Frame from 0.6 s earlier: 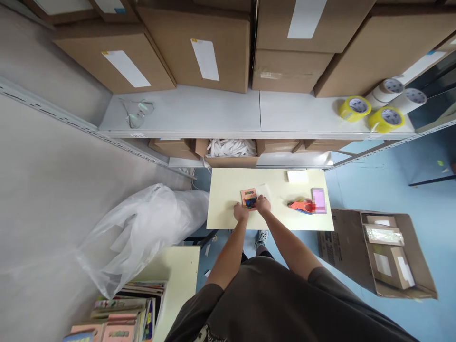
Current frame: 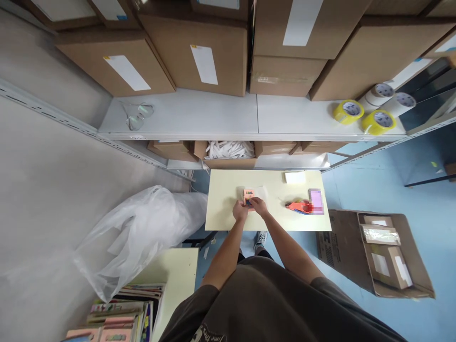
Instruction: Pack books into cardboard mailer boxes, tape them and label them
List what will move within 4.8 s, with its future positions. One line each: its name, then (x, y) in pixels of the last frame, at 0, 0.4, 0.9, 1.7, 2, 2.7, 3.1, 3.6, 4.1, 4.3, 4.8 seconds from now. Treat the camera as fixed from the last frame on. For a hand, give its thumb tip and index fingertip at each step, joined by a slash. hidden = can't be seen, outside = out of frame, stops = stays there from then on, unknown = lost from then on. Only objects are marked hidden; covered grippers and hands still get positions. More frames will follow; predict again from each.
small orange book: (249, 198) (259, 198) (259, 200) (226, 183) (224, 184) (232, 187) stops
clear plastic sleeve: (256, 195) (260, 196) (259, 199) (226, 182) (225, 183) (231, 186) stops
left hand: (246, 205)/(245, 204) (267, 211)/(268, 205) (255, 211)/(257, 203) (220, 198)/(225, 190) (221, 198)/(225, 189) (220, 208)/(216, 197) (174, 285)/(158, 278) outside outside outside outside
right hand: (250, 201)/(249, 201) (262, 200)/(262, 203) (266, 205)/(264, 200) (227, 191)/(227, 185) (231, 191)/(230, 182) (251, 194)/(248, 185) (200, 242)/(192, 226) outside outside outside outside

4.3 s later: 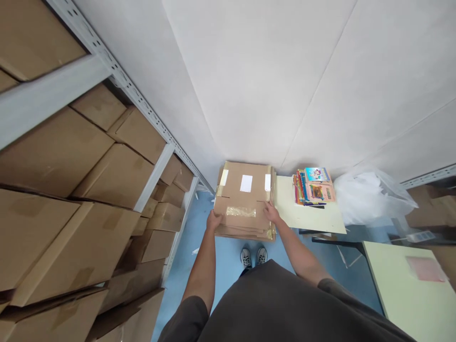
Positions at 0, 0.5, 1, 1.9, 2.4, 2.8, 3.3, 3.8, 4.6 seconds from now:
flattened cardboard box with white label: (244, 197) (239, 192) (236, 195) (229, 192) (232, 191) (235, 192) (237, 193) (233, 196) (233, 196)
cardboard mailer box: hidden hidden hidden (263, 197) (263, 196) (266, 197) (286, 197) (294, 190) (291, 190)
left hand: (221, 213)/(216, 209) (217, 206)/(211, 200) (216, 205)/(210, 195) (242, 211)/(245, 197) (250, 217)/(253, 201) (252, 220)/(254, 201) (253, 221)/(256, 202) (265, 192)/(264, 188) (261, 184)/(261, 178)
right hand: (264, 209)/(264, 201) (259, 209)/(260, 198) (254, 210)/(256, 201) (263, 212)/(266, 203) (263, 205)/(263, 203) (266, 202)/(266, 202) (303, 197)/(306, 197) (319, 196)/(321, 195) (324, 211)/(327, 207)

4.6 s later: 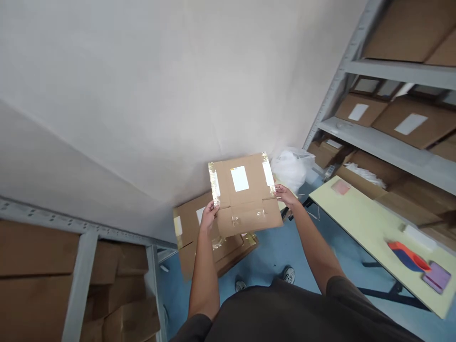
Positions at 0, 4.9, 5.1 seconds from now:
cardboard mailer box: (244, 194) (385, 193) (387, 194)
left hand: (220, 205)/(218, 200) (363, 182)/(359, 174) (365, 184)/(360, 174)
right hand: (272, 193)/(273, 189) (414, 211)/(406, 211) (414, 212)/(407, 210)

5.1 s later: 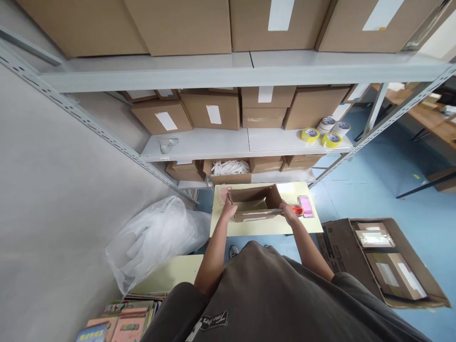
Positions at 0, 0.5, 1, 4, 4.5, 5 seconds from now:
left hand: (239, 203)/(229, 191) (235, 193)/(227, 186) (238, 194)/(236, 192) (239, 202)/(238, 202) unknown
right hand: (278, 205)/(274, 201) (276, 206)/(273, 200) (274, 203)/(272, 195) (270, 208)/(269, 205) (286, 202)/(287, 195) unknown

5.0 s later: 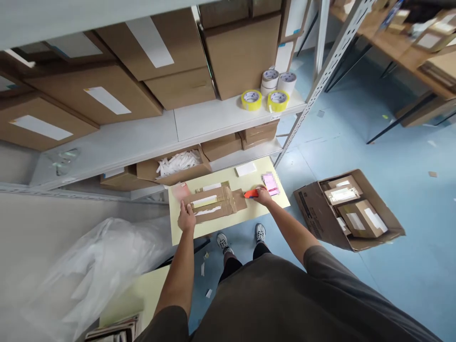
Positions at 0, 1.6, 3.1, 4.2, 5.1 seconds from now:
cardboard mailer box: (212, 202) (213, 210) (222, 203) stops
orange and blue tape dispenser: hidden hidden (213, 206) (261, 196) (257, 191)
left hand: (188, 205)/(181, 202) (204, 198)/(209, 201) (198, 208)/(193, 210) (202, 201)/(205, 204) (201, 201)/(203, 204)

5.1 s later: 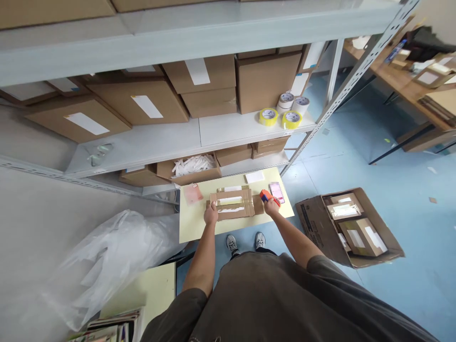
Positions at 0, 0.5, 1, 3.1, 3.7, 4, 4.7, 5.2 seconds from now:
orange and blue tape dispenser: (269, 198) (267, 200) (261, 206) stops
left hand: (213, 202)/(214, 205) (208, 206)/(201, 205) (214, 205)/(212, 209) (204, 216)/(198, 209) (210, 203)/(212, 204) (211, 211)/(213, 212) (217, 218)/(218, 219) (217, 218)/(216, 220)
right hand: (265, 202)/(269, 200) (263, 205)/(266, 205) (243, 202)/(246, 198) unknown

